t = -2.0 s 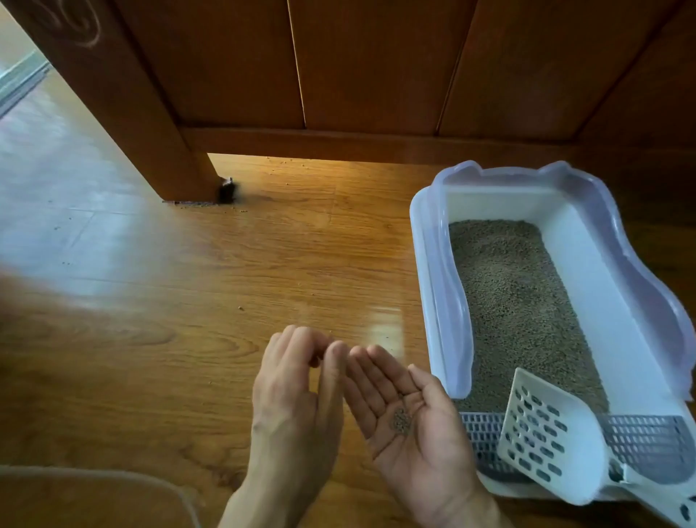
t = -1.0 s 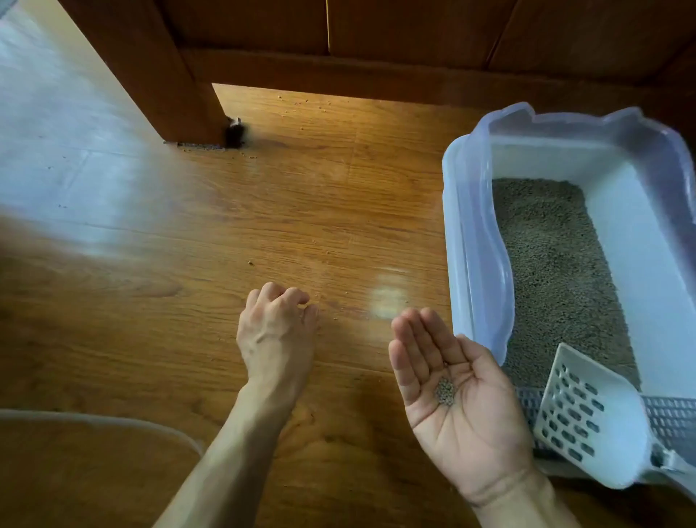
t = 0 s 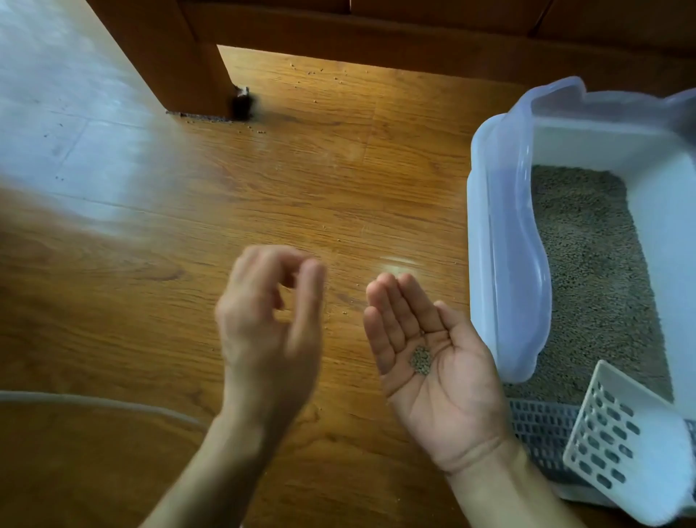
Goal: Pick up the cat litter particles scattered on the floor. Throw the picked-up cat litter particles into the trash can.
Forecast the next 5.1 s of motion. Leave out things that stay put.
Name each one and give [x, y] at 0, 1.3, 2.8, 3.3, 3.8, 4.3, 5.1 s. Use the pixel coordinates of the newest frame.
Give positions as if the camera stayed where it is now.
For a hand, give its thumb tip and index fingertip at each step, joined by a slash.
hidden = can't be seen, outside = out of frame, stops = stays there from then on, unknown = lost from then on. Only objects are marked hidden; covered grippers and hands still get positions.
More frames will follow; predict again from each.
small pile of grey cat litter particles: [421, 360] hidden [443, 377] [455, 400] [465, 407] [598, 275] hidden
left hand: [313, 260]/[322, 274] [420, 327]/[409, 330] [396, 303]/[377, 309] [445, 380]/[438, 379] [334, 346]/[329, 324] [502, 172]/[430, 165] unknown
right hand: [428, 304]/[385, 290] [432, 295]/[395, 291] [460, 313]/[422, 304] [468, 333]/[414, 310] [465, 320]/[419, 328] [605, 189]/[600, 124] unknown

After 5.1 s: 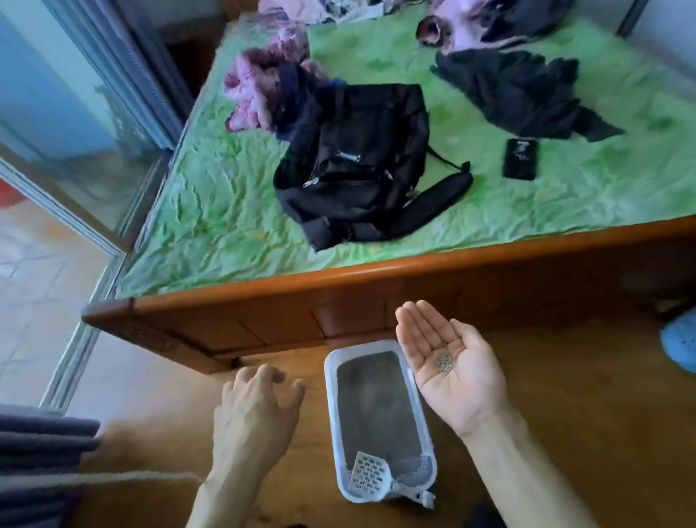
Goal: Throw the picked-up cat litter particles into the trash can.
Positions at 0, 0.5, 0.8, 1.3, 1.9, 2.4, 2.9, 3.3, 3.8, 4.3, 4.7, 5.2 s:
left hand: [301, 372]/[283, 372] [639, 42]/[525, 86] unknown

